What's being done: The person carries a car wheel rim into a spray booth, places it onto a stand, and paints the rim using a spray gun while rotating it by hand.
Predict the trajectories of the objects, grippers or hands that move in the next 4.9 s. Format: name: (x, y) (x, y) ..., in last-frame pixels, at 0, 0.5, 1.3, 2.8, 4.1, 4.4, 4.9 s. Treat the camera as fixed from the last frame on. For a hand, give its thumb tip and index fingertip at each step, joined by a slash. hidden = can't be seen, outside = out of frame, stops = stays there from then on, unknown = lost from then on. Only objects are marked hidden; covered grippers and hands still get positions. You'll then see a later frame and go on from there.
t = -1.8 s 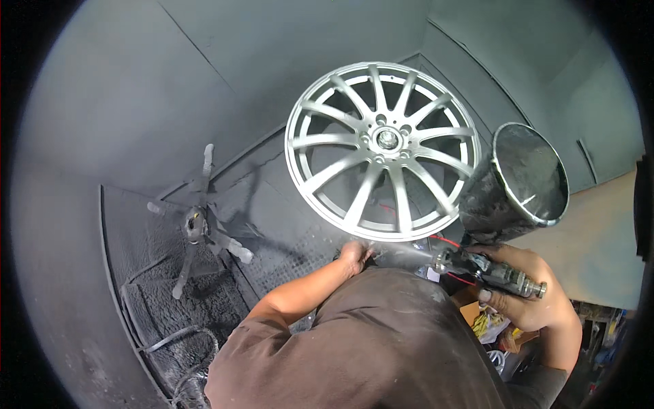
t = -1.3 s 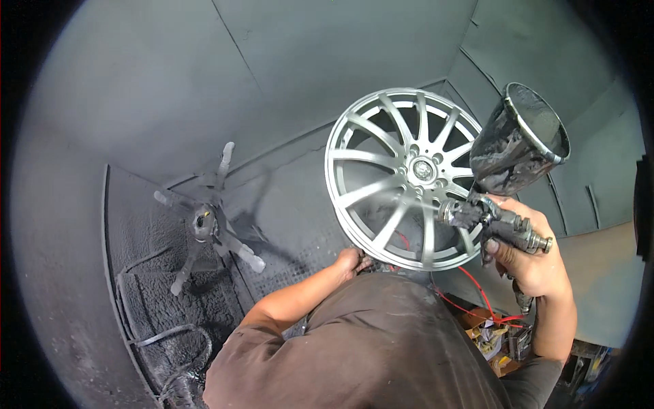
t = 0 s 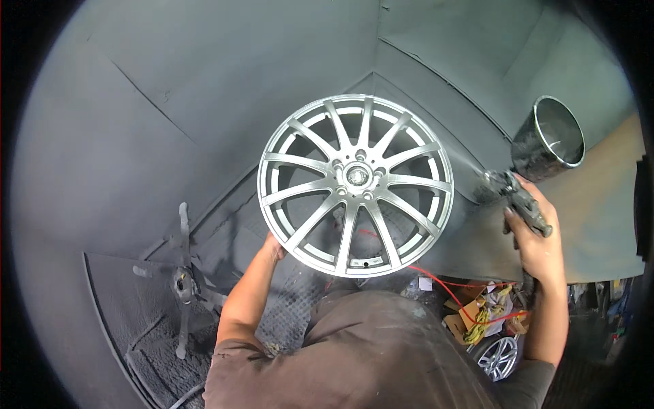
silver alloy wheel rim: (357, 180) (358, 171) (356, 165) (358, 159) (384, 149) (392, 146) (392, 146)
paint spray gun with cup: (519, 186) (478, 218) (518, 148) (539, 258) (549, 229) (558, 213) (552, 229)
left hand: (286, 216)/(295, 218) (347, 246)/(354, 248) (307, 215)/(315, 215) (325, 232)/(334, 233) (347, 220)/(351, 221) (378, 219)/(374, 221) (390, 243)/(393, 244)
right hand: (507, 217)/(508, 184) (483, 250)/(471, 223) (507, 164)/(505, 144) (533, 285)/(528, 256) (554, 248)/(544, 230) (551, 234)/(549, 212) (555, 251)/(544, 233)

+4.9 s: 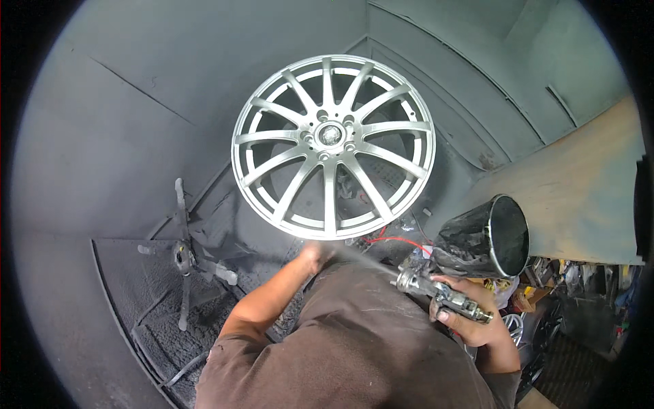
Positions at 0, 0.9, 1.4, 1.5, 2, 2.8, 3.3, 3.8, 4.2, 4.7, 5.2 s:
silver alloy wheel rim: (331, 140) (340, 140) (337, 140) (336, 141) (332, 140) (332, 140) (339, 143) (350, 151) (343, 152) (342, 149) (347, 154)
paint spray gun with cup: (455, 281) (491, 266) (458, 305) (469, 287) (455, 314) (458, 303) (464, 310) (463, 251) (551, 278) (574, 230) (562, 189)
left hand: (327, 240)/(333, 240) (338, 239)/(343, 239) (327, 233)/(335, 233) (342, 245)/(349, 242) (323, 245)/(330, 243) (364, 261)/(368, 260) (333, 251)/(333, 241) (329, 250)/(328, 243) (314, 241)/(323, 235) (253, 155)/(264, 155) (258, 194)/(271, 190)
right hand: (442, 316)/(438, 283) (469, 297)/(477, 265) (445, 337)/(444, 310) (449, 327)/(454, 301) (440, 349)/(444, 315) (446, 343)/(454, 304) (449, 348)/(456, 308) (429, 301)/(439, 251) (521, 312)/(539, 267) (544, 264)/(554, 214) (517, 246)/(527, 170)

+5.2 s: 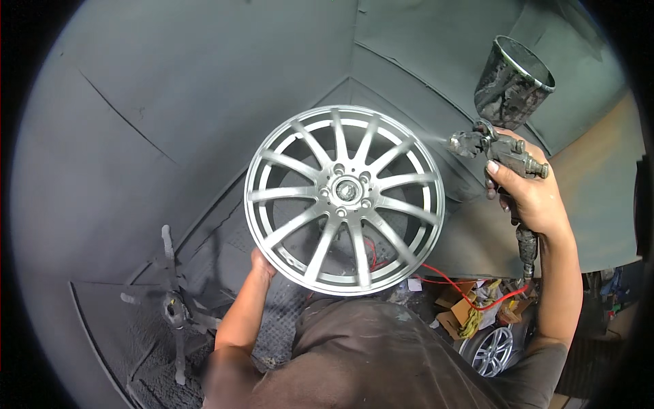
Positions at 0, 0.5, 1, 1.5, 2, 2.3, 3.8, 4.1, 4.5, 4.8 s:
silver alloy wheel rim: (345, 194) (340, 195) (339, 194) (341, 192) (336, 193) (334, 190) (364, 174) (389, 169) (409, 164) (414, 162)
paint spray gun with cup: (501, 138) (458, 272) (517, 180) (416, 242) (502, 166) (540, 242) (519, 215) (539, 171) (542, 194) (552, 179)
left hand: (267, 234)/(278, 231) (314, 285)/(321, 279) (312, 290)/(311, 280) (292, 278)/(293, 267) (264, 238)/(270, 236) (279, 253)/(282, 250) (383, 266)/(381, 261) (402, 256)/(400, 251) (413, 253)/(409, 247) (405, 254)/(400, 245)
right hand: (491, 165)/(484, 141) (462, 316)/(443, 279) (506, 207)/(504, 181) (404, 293)/(385, 233) (484, 192)/(484, 158) (528, 255)/(530, 235) (531, 228)/(517, 220) (541, 190)/(535, 176) (553, 207)/(540, 199) (559, 198)/(549, 181)

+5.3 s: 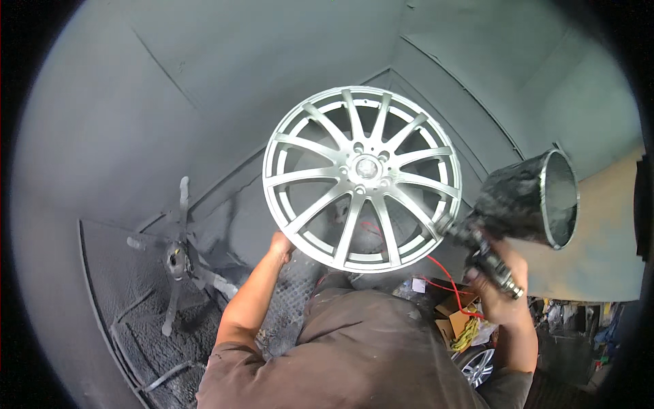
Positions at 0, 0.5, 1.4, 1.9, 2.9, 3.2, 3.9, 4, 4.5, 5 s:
silver alloy wheel rim: (365, 173) (386, 172) (433, 157) (441, 162) (481, 147) (483, 144) (484, 131) stops
paint spray gun with cup: (488, 243) (514, 291) (568, 269) (574, 286) (603, 241) (595, 249) (515, 266) (499, 277) (482, 293) (497, 310)
left hand: (292, 224)/(299, 227) (330, 248)/(330, 244) (379, 235)/(383, 232) (413, 268)/(415, 263) (444, 269)/(444, 260) (434, 262)/(432, 259) (356, 310)/(348, 307) (358, 296)/(350, 292) (436, 268)/(432, 264) (435, 349)/(428, 337)
right hand: (469, 278)/(476, 242) (507, 323)/(509, 292) (574, 298)/(566, 272) (571, 310)/(570, 289) (597, 264)/(598, 241) (599, 270)/(590, 257) (506, 278)/(512, 262) (488, 290)/(494, 276) (474, 305)/(482, 290) (490, 325)/(494, 306)

